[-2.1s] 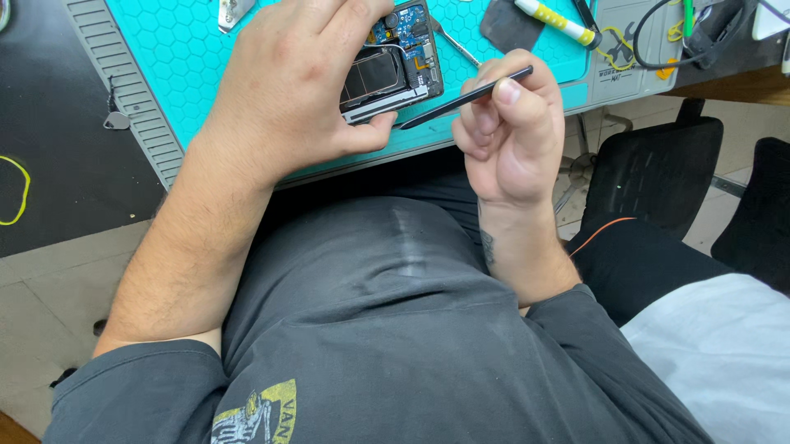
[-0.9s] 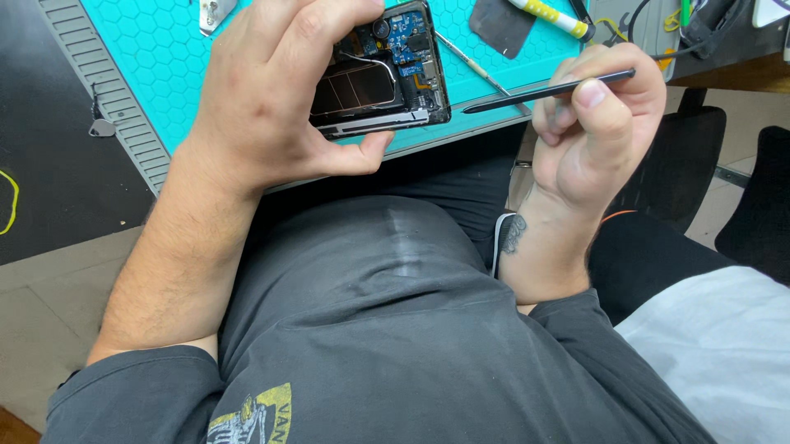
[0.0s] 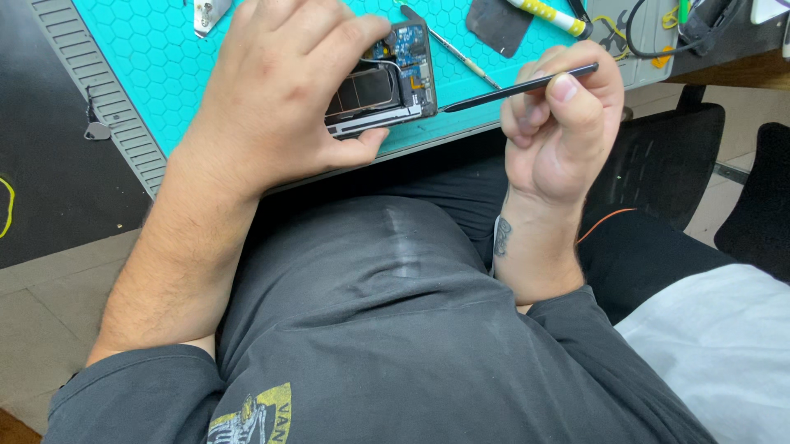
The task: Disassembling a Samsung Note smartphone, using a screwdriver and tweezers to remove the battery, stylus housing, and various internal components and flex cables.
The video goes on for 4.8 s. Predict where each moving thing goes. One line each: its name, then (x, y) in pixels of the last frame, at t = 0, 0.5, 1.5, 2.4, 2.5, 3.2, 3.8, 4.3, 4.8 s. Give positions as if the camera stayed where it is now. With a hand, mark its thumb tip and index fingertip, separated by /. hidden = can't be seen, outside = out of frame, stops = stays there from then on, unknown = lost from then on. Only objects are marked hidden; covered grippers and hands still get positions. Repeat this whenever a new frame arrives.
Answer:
black stylus pen: (520, 89) (483, 80) (464, 83) (457, 85) (456, 85) (458, 85) (461, 85) stops
left hand: (378, 126)/(377, 26) (391, 79)/(373, 81) (367, 70)/(363, 91) (350, 74)/(354, 94) (350, 74)/(354, 94) (351, 77)/(353, 99) (349, 78)/(352, 96) (373, 76)/(364, 95) (380, 74)/(369, 91)
right hand: (553, 80)/(543, 91) (513, 73)/(504, 84) (496, 81)/(488, 82) (489, 84)/(481, 85) (490, 84)/(481, 85) (491, 83)/(484, 84) (494, 83)/(486, 84) (495, 83)/(485, 83) (500, 80)/(491, 79)

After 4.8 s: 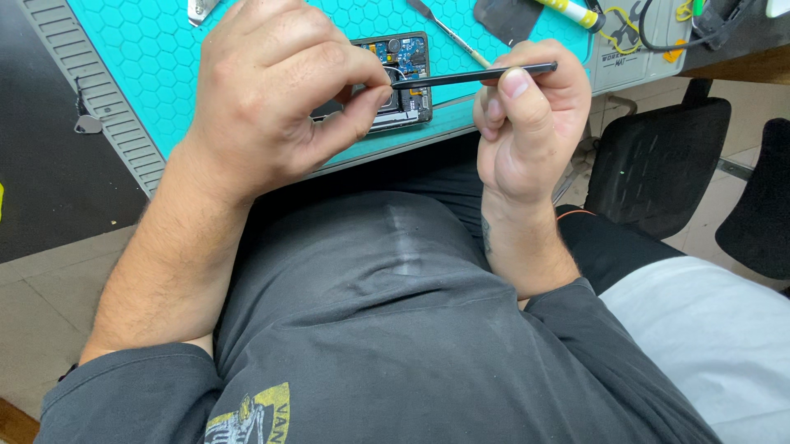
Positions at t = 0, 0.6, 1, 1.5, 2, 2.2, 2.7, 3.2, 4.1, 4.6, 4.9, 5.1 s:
opened Samsung Note smartphone: (351, 88) (351, 88) (351, 88) (351, 88) (351, 88) (351, 88) (355, 96) (353, 102) (357, 89) (354, 76) (340, 66) (338, 59)
black stylus pen: (474, 76) (479, 73) (474, 77) (465, 81) (464, 90) (466, 92) (506, 98) (496, 108) (469, 108) (402, 114) hidden hidden
left hand: (385, 67)/(373, 85) (372, 62)/(366, 82) (375, 69)/(368, 90) (372, 75)/(371, 91) (370, 85)/(376, 92) (369, 83)/(371, 89) (405, 175)/(387, 50) (385, 148)/(385, 41) (383, 138)/(389, 19) (382, 123)/(379, 3) (383, 107)/outside (383, 107)/outside
right hand: (510, 74)/(499, 73) (515, 72)/(503, 72) (509, 74)/(499, 73) (501, 78)/(488, 79) (496, 89)/(484, 88) (499, 90)/(487, 87) (539, 95)/(529, 101) (525, 106)/(516, 107) (492, 109)/(483, 111) (453, 128)/(470, 82) (405, 159)/(426, 88) (414, 151)/(437, 74)

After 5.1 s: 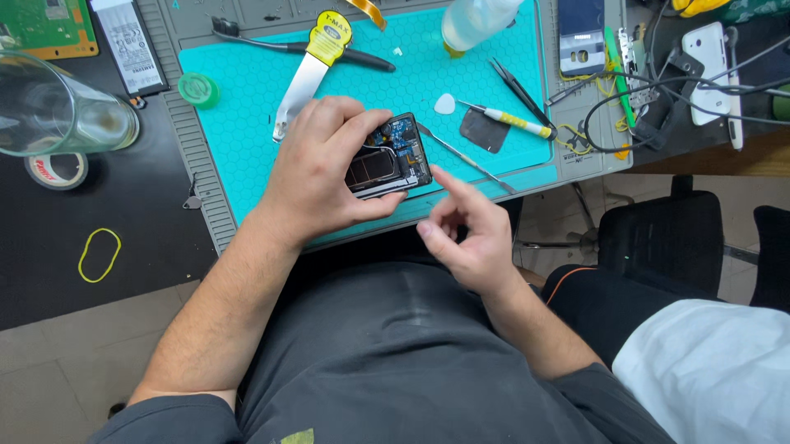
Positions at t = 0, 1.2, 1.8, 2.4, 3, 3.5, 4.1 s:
opened Samsung Note smartphone: (368, 160) (372, 160) (402, 143) (407, 148) (403, 150) (371, 175) (364, 196)
left hand: (399, 192)/(390, 117) (402, 184)/(382, 135) (402, 214)/(355, 102) (395, 188)/(372, 115) (391, 192)/(373, 124) (362, 207)/(309, 72) (346, 212)/(361, 100)
right hand: (422, 224)/(437, 170) (423, 193)/(436, 161) (460, 150)/(479, 101) (470, 149)/(482, 100) (469, 152)/(478, 102) (439, 193)/(429, 158) (388, 202)/(401, 167)

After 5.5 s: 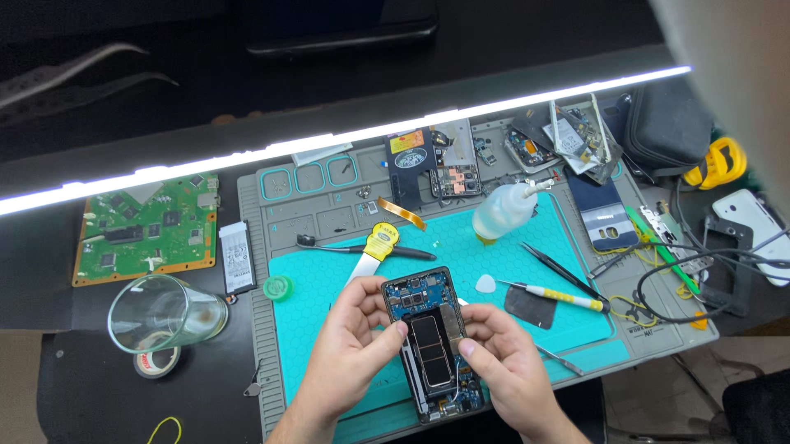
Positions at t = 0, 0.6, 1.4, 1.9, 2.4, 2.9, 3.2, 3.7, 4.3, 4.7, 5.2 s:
opened Samsung Note smartphone: (433, 345) (432, 338) (422, 330) (421, 323) (421, 335) (417, 336) (419, 344) (420, 332) (442, 321) (460, 324) (453, 323)
left hand: (404, 324)/(394, 285) (402, 322)/(390, 283) (394, 314)/(388, 279) (395, 309)/(390, 272) (400, 314)/(397, 267) (400, 313)/(400, 268) (399, 316)/(399, 272) (399, 313)/(393, 268) (422, 343)/(407, 271) (417, 317)/(423, 288) (411, 312)/(423, 291)
right hand: (463, 341)/(454, 314) (466, 338)/(457, 313) (470, 340)/(455, 307) (466, 335)/(453, 301) (456, 359)/(441, 318) (452, 370)/(440, 324) (450, 375)/(438, 325) (452, 377)/(445, 310) (460, 336)/(459, 272) (501, 325)/(466, 292) (496, 322)/(464, 300)

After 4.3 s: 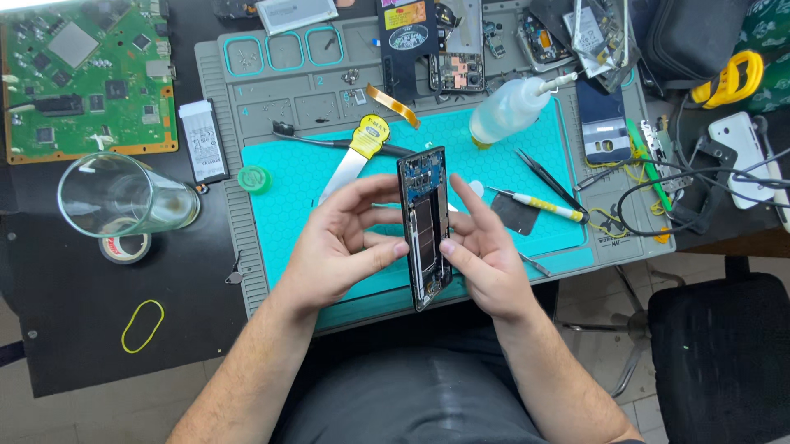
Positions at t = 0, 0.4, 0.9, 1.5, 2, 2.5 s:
opened Samsung Note smartphone: (426, 227) (442, 230) (436, 230) (441, 212) (449, 253) (442, 255)
left hand: (405, 247)/(394, 173) (401, 222)/(408, 193) (395, 216)/(408, 196) (405, 242)/(384, 167) (403, 252)/(406, 244) (400, 255)/(401, 246)
right hand: (441, 242)/(447, 178) (483, 234)/(450, 200) (479, 231)/(448, 207) (451, 246)/(496, 171) (454, 252)/(448, 232) (453, 251)/(446, 234)

